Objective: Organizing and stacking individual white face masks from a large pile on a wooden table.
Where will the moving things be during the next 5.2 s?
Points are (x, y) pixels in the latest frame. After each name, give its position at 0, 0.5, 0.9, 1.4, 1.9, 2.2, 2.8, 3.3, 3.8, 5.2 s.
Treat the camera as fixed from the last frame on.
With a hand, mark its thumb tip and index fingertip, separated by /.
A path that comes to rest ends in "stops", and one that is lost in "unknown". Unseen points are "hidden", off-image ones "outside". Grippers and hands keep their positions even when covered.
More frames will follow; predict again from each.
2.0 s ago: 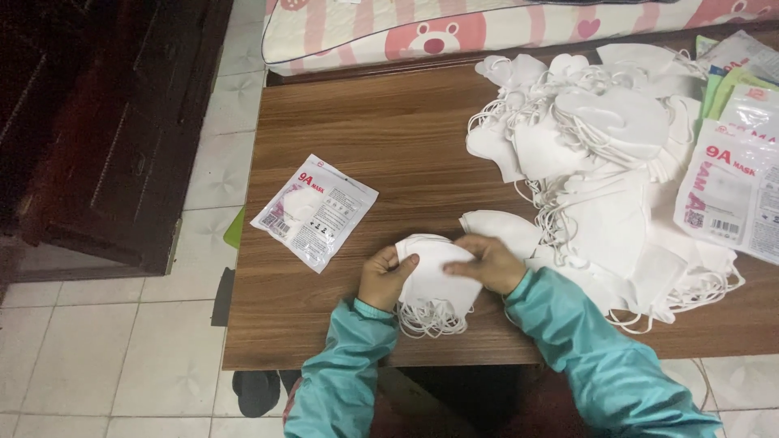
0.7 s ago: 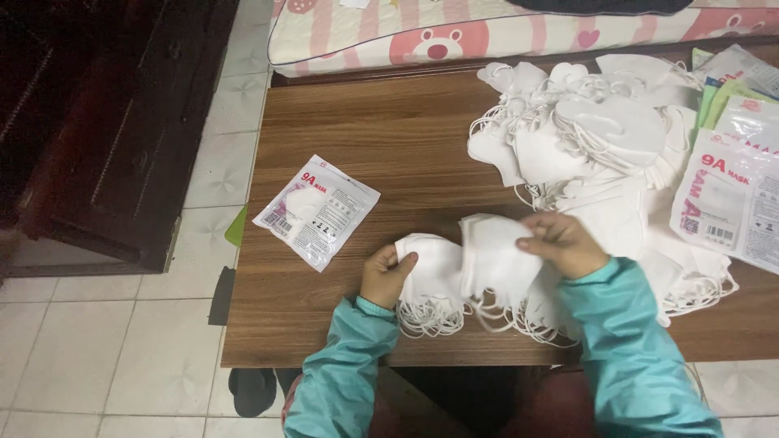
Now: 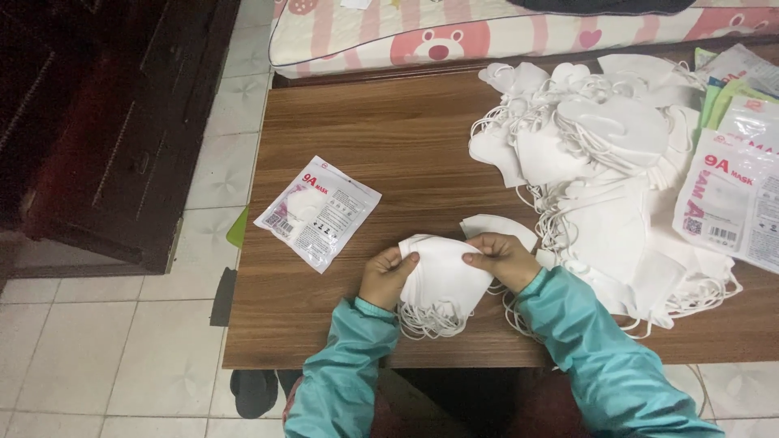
stack of white face masks: (433, 282) (435, 279) (442, 279) (444, 280) (438, 281) (436, 285) (440, 276) (435, 272) (447, 277) (529, 220)
white face mask: hidden hidden (502, 231) (492, 237) (504, 224) (459, 263) (441, 266) hidden hidden hidden
white face mask: hidden hidden hidden hidden hidden (503, 228) (493, 236) (506, 219) (456, 262) hidden
left hand: (418, 254)/(417, 253) (416, 253)/(417, 251) (425, 261)/(419, 253) (421, 262)/(426, 249) (418, 261)/(426, 251) (423, 256)/(422, 249) (418, 257)/(416, 255) (408, 250)/(410, 248) (424, 256)/(425, 254) (363, 235)/(365, 236)
right hand: (466, 258)/(465, 249) (472, 256)/(471, 249) (460, 262)/(459, 250) (501, 243)/(514, 216) (519, 221)/(527, 208) (469, 264)/(472, 248) (506, 237)/(514, 214) (513, 225)/(522, 210) (470, 261)/(475, 251) (480, 263)/(476, 239)

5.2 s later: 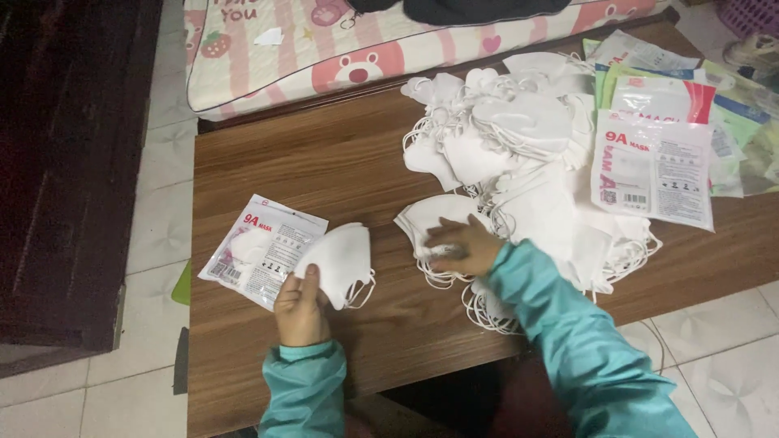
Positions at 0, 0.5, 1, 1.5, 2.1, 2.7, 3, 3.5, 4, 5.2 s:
stack of white face masks: (441, 229) (389, 239) stops
bundle of white face masks: (338, 260) (377, 271) (370, 273) (382, 271) (371, 272) (366, 271) (368, 274) (383, 274) (388, 270) (375, 270)
white face mask: hidden (444, 215) (418, 249) (386, 268) hidden hidden hidden hidden hidden hidden
white face mask: hidden hidden hidden hidden (442, 220) (445, 219) (418, 248) (391, 264) (393, 264) hidden
left hand: (308, 265)/(311, 265) (348, 272)/(352, 269) (351, 267)/(353, 265) (353, 269)/(355, 265) (348, 269)/(349, 265) (346, 267)/(348, 263) (348, 267)/(352, 265) (353, 267)/(355, 264) (357, 269)/(358, 266) (351, 263)/(352, 263)
right hand: (431, 270)/(425, 247) (453, 222)/(469, 179) (444, 229)/(445, 220) (408, 254)/(409, 247) (448, 226)/(473, 188) (468, 210)/(473, 196) (434, 232)/(433, 221) (411, 249)/(411, 239) (410, 246)/(414, 240) (472, 208)/(475, 200)

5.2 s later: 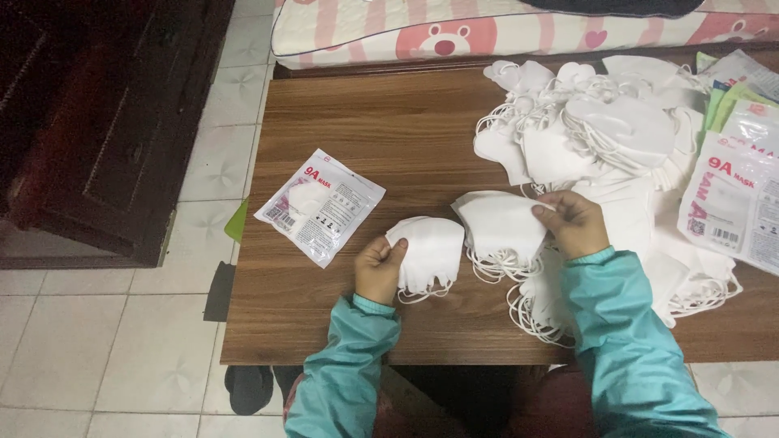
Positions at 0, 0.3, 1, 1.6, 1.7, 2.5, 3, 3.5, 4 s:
bundle of white face masks: (426, 252) (419, 257) (431, 262) (434, 270) (434, 270) (431, 265) (436, 266) (433, 266) (429, 266)
white face mask: (504, 221) (470, 246) (435, 260) hidden hidden hidden hidden hidden hidden
white face mask: hidden hidden hidden (501, 218) (501, 218) (450, 253) (441, 261) hidden hidden
left hand: (404, 240)/(404, 240) (408, 242)/(406, 240) (400, 242)/(400, 240) (401, 247)/(415, 236) (403, 248)/(416, 238) (422, 254)/(418, 248) (420, 253)/(426, 244) (416, 256)/(423, 246) (413, 245)/(417, 241)
right hand: (536, 209)/(540, 202) (500, 226)/(502, 218) (464, 247)/(465, 242) (514, 229)/(538, 202) (515, 228)/(534, 204) (478, 238)/(481, 233) (470, 237)/(478, 227) (516, 221)/(530, 203) (514, 218)/(518, 204)

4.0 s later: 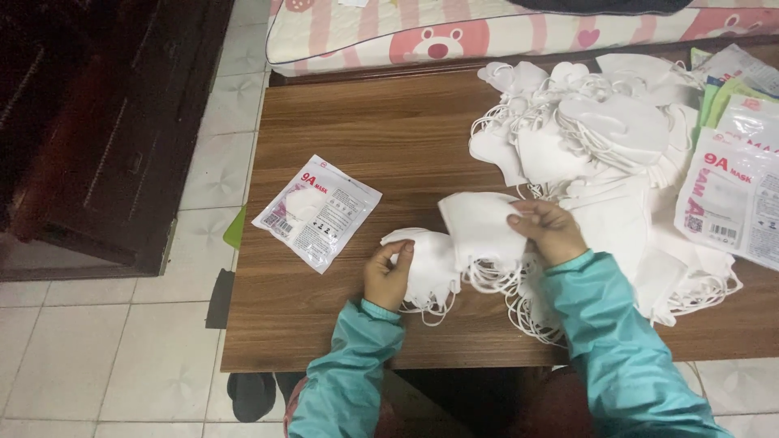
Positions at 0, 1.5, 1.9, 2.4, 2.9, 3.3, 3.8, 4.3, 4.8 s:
white face mask: (484, 227) (446, 255) hidden hidden hidden hidden hidden hidden hidden
white face mask: hidden hidden (479, 225) (436, 255) hidden hidden hidden hidden hidden
white face mask: hidden hidden hidden hidden (493, 216) (495, 213) (439, 248) hidden hidden
left hand: (410, 248)/(414, 243) (403, 243)/(412, 247) (391, 241)/(402, 248) (416, 250)/(400, 236) (410, 254)/(414, 244) (406, 253)/(409, 240) (417, 251)/(415, 239) (409, 254)/(414, 241) (408, 255)/(413, 243)
right hand: (510, 219)/(514, 204) (471, 237)/(474, 230) (510, 211)/(514, 205) (462, 242)/(466, 234) (505, 232)/(522, 191) (522, 207)/(532, 198) (467, 240)/(473, 233) (503, 219)/(510, 203) (518, 210)/(526, 194)

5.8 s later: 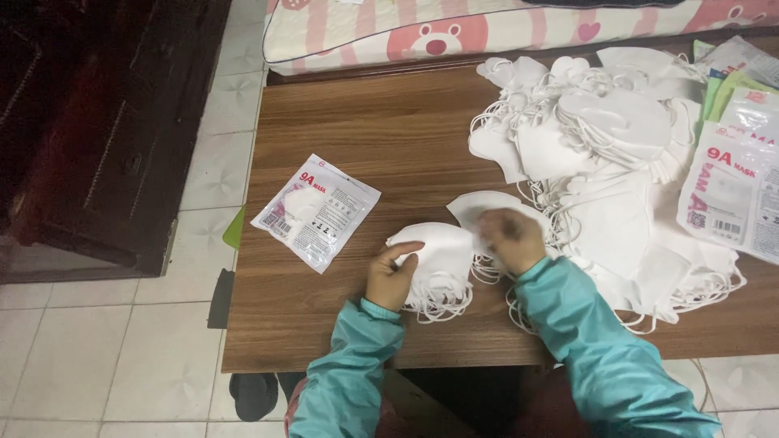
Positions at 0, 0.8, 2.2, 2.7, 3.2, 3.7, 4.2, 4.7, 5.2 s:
white face mask: hidden (472, 219) (431, 251) hidden hidden hidden hidden hidden hidden
white face mask: hidden hidden hidden hidden hidden (499, 223) (450, 251) (449, 259) hidden
left hand: (417, 259)/(423, 246) (412, 254)/(417, 244) (414, 253)/(421, 244) (441, 259)/(438, 250) (426, 262)/(433, 249) (418, 261)/(426, 249) (407, 239)/(393, 235) (403, 248)/(405, 239) (404, 246)/(402, 239)
right hand: (484, 222)/(484, 221) (493, 233)/(500, 216) (515, 236)/(509, 224) (459, 275)/(454, 261) (469, 253)/(465, 243) (505, 235)/(504, 225) (445, 278)/(446, 275) (479, 244)/(495, 228) (521, 210)/(525, 200)

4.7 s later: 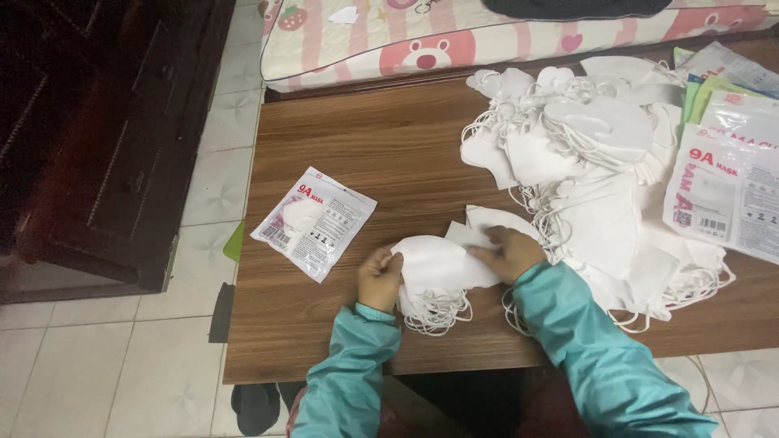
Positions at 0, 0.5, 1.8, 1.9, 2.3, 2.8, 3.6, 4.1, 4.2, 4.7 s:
bundle of white face masks: (433, 277) (432, 273) (422, 265) (422, 264) (414, 262) (431, 270) (416, 259) (426, 275) (434, 273) (423, 264)
white face mask: hidden (499, 218) (421, 251) hidden hidden hidden hidden hidden hidden hidden
white face mask: hidden hidden (489, 234) (489, 233) (472, 243) (441, 257) hidden hidden hidden hidden
white face mask: hidden hidden hidden hidden hidden hidden (486, 229) (457, 263) (448, 263) (424, 249)
left hand: (398, 255)/(400, 247) (399, 254)/(397, 247) (378, 248)/(380, 246) (379, 246)/(380, 245) (393, 240)/(391, 237) (413, 249)/(413, 242) (379, 233)/(376, 226) (411, 246)/(408, 241) (413, 249)/(412, 243) (401, 243)/(396, 233)
right hand: (472, 250)/(487, 234) (509, 216)/(514, 205) (498, 240)/(508, 210) (498, 234)/(506, 210) (477, 237)/(480, 224) (452, 257)/(457, 248) (499, 217)/(500, 205) (473, 238)/(474, 227) (469, 244)/(470, 233) (479, 217)/(480, 213)

